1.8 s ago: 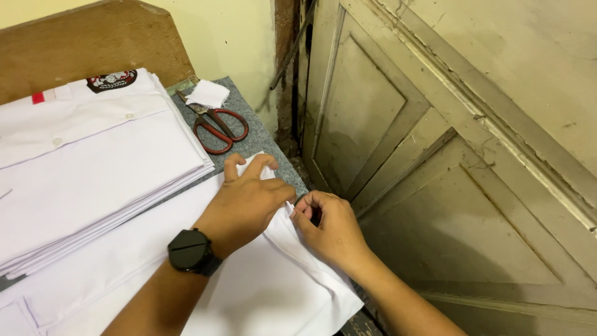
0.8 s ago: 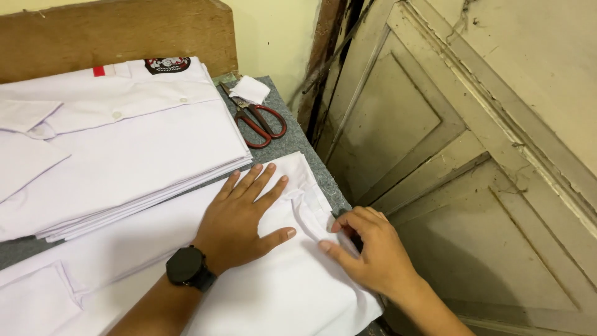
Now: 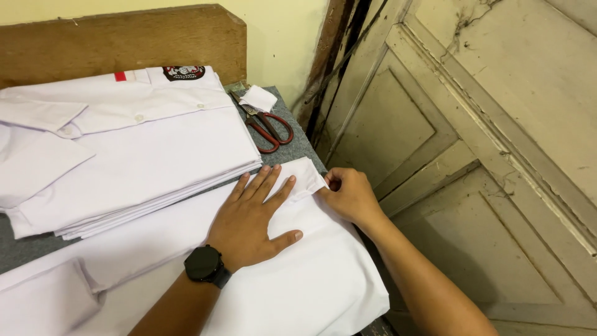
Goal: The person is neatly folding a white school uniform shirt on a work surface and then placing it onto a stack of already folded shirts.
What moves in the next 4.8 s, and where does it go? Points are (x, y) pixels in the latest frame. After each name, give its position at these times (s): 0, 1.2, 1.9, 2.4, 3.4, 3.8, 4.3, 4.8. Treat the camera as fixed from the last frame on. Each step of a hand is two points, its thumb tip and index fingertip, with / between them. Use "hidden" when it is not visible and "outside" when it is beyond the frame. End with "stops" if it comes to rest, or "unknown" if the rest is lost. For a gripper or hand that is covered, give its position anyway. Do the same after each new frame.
white school uniform shirt: (177, 285) (174, 281) (168, 282) (142, 317) outside (154, 326) (165, 331) outside
left hand: (301, 233)/(293, 178) (291, 209)/(283, 175) (274, 190)/(276, 177) (278, 240)/(258, 193) outside outside outside outside
right hand: (319, 188)/(325, 194) (312, 176)/(312, 161) (316, 148)/(305, 134) (270, 204)/(291, 168) (382, 302)/(392, 258) (383, 313)/(376, 303) (378, 302)/(377, 292) (386, 299)/(378, 288)

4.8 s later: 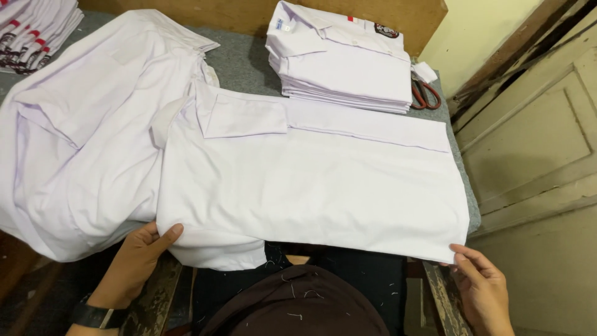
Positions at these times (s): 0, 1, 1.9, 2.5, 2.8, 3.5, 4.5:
white school uniform shirt: (303, 177) (295, 173) (290, 173) stops
left hand: (181, 225)/(192, 219) (207, 231)/(220, 218) (207, 232)/(216, 215) stops
right hand: (458, 256)/(454, 247) (230, 223)/(225, 213) (267, 268)/(269, 267) (286, 215)/(280, 214) (290, 212)/(283, 216) (263, 242)/(268, 248) (284, 284)/(282, 267)

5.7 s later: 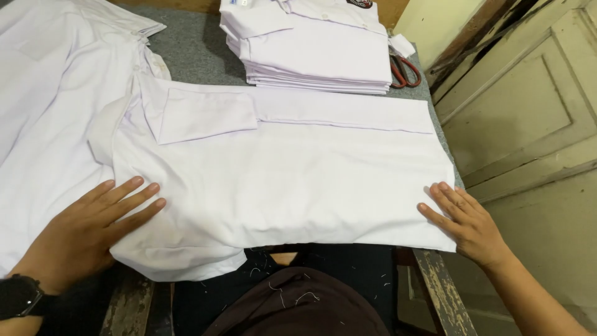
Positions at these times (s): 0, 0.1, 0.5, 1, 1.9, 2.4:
white school uniform shirt: (271, 173) (269, 173) (282, 146) (282, 143) (282, 134) (275, 142)
left hand: (112, 235)/(158, 204) (107, 233)/(157, 203) (118, 157)/(128, 173) (161, 162)/(185, 151) (147, 146)/(114, 126) (141, 149)/(119, 136)
right hand: (449, 213)/(421, 206) (462, 212)/(424, 202) (454, 162)/(444, 176) (437, 160)/(436, 174) (458, 150)/(465, 188) (448, 164)/(451, 193)

